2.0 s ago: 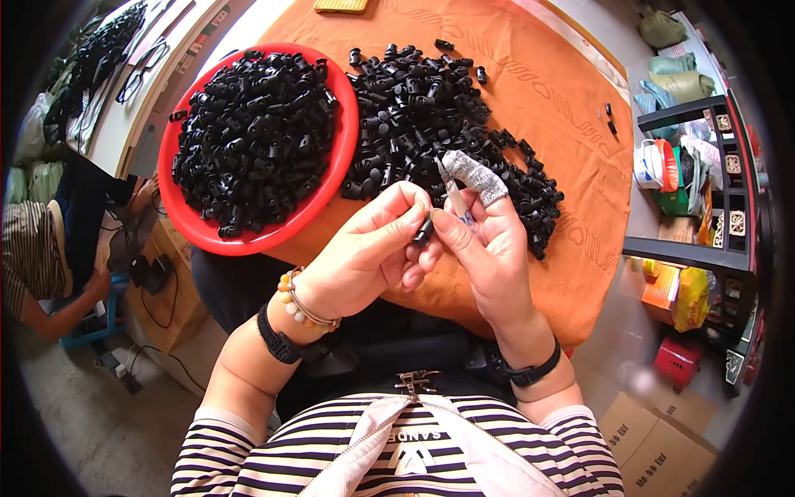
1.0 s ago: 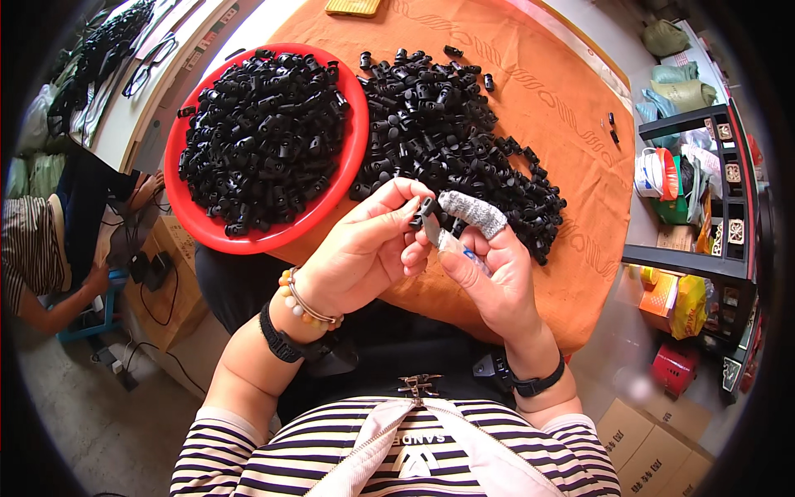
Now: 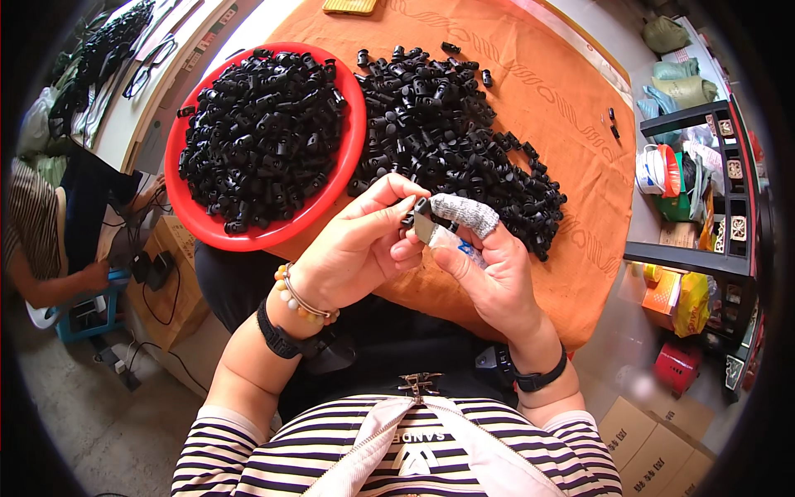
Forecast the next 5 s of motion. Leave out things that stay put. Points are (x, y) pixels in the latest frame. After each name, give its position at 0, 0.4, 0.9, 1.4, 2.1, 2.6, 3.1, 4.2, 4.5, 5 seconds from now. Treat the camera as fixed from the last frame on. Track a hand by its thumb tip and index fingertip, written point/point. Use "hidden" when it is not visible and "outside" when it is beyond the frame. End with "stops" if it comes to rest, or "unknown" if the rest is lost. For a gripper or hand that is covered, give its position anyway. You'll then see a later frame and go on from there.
small knife with taped handle: (445, 239) (463, 242) (484, 284) (496, 280) (518, 221) (563, 248) (559, 259) (525, 266) (520, 280) (502, 273)
black plastic cord lock: (415, 214) (427, 225) (459, 257) (467, 288) (444, 266) hidden hidden hidden hidden hidden
left hand: (402, 200)/(421, 192) (416, 214)/(437, 206) (449, 242)/(467, 235) (459, 271)/(474, 261) (435, 266)/(455, 243) (230, 145)/(251, 117) (451, 256)/(462, 247) (460, 263)/(468, 270) (461, 260)/(464, 271) (461, 257)/(459, 273)
right hand: (439, 250)/(438, 207) (458, 255)/(456, 213) (481, 298)/(482, 244) (495, 295)/(495, 248) (507, 242)/(516, 190) (548, 255)/(578, 225) (543, 269)/(573, 230) (499, 291)/(520, 227) (493, 305)/(520, 237) (479, 289)/(504, 230)

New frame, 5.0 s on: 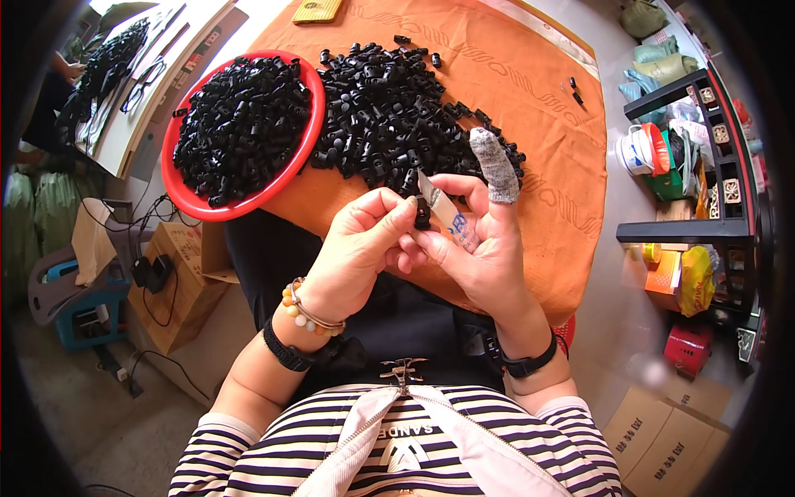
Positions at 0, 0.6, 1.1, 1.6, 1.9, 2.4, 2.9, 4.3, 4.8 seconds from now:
small knife with taped handle: (447, 212) (450, 201) (455, 202) (448, 198) (450, 198) (501, 159) (590, 108) (514, 199) (515, 219)
black plastic cord lock: (421, 212) (421, 208) (428, 213) (421, 208) (422, 207) (472, 152) (578, 106) stops
left hand: (405, 201)/(408, 219) (399, 200)/(416, 214) (409, 210)/(421, 221) (408, 206)/(415, 215) (394, 199)/(414, 215) (385, 199)/(409, 203) (387, 200)/(400, 203) (394, 216)/(407, 215) (419, 231)/(431, 230)
right hand: (427, 230)/(442, 171) (424, 232)/(461, 142) (429, 230)/(472, 136) (426, 230)/(451, 143) (424, 233)/(465, 135) (472, 170)/(518, 116) (574, 108)/(603, 94) (504, 208)/(531, 168) (495, 230)/(522, 180)

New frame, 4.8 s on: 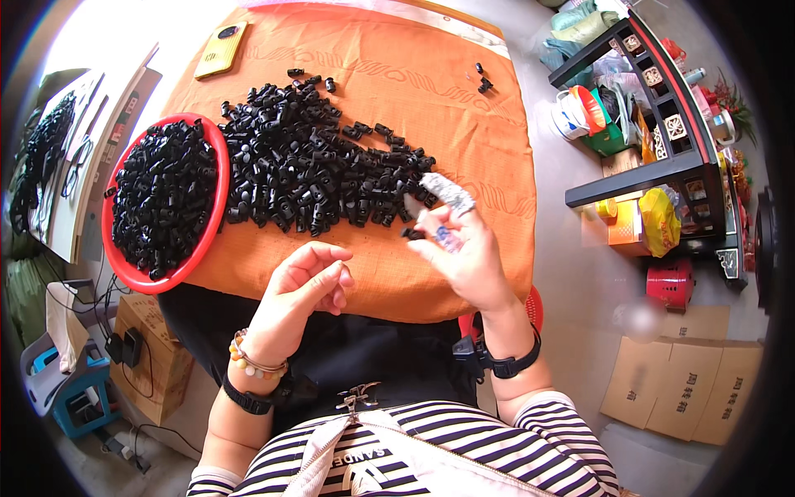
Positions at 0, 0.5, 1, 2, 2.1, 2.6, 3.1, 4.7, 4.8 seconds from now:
small knife with taped handle: (432, 225) (351, 237) (354, 223) (340, 219) (335, 219) (342, 221) (334, 222) (337, 267) (338, 260)
black plastic cord lock: (414, 234) (332, 258) (328, 257) (324, 260) (321, 263) (317, 257) (319, 254) (308, 255) (309, 256)
left hand: (334, 263)/(348, 258) (308, 258)/(326, 249) (309, 261)/(323, 244) (303, 253)/(321, 243) (303, 252)/(320, 246) (299, 252)/(318, 241) (298, 250)/(317, 236) stops
right hand: (415, 240)/(431, 184) (341, 261)/(337, 192) (341, 251)/(337, 194) (329, 237)/(322, 202) (326, 238)/(319, 204) (330, 240)/(324, 209) (324, 240)/(320, 204) (340, 277)/(326, 239) (339, 273)/(326, 240)

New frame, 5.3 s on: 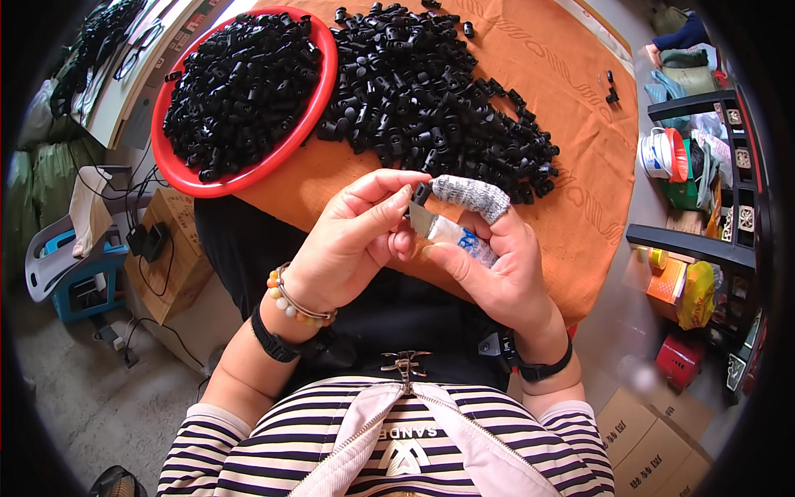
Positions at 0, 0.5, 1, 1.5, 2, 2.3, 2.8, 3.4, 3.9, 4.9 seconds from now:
small knife with taped handle: (445, 231) (444, 232) (443, 231) (459, 200) (439, 177) (460, 156) (514, 168) (545, 197) (534, 201) (446, 230)
black plastic cord lock: hidden hidden hidden hidden hidden hidden hidden hidden (520, 197) (412, 197)
left hand: (399, 191)/(424, 177) (399, 192)/(425, 178) (395, 193)/(421, 179) (394, 192)/(423, 176) (398, 197)/(423, 186) (389, 192)/(416, 174) (245, 139)/(240, 110) (339, 167)/(354, 149) (392, 195)/(403, 181) (391, 188)/(419, 173)
right hand: (439, 248)/(444, 189) (437, 249)/(445, 191) (439, 243)/(439, 192) (455, 211)/(455, 167) (420, 191)/(429, 139) (450, 170)/(455, 130) (505, 178)/(507, 147) (524, 202)/(549, 170) (522, 205)/(548, 167) (439, 241)/(443, 186)

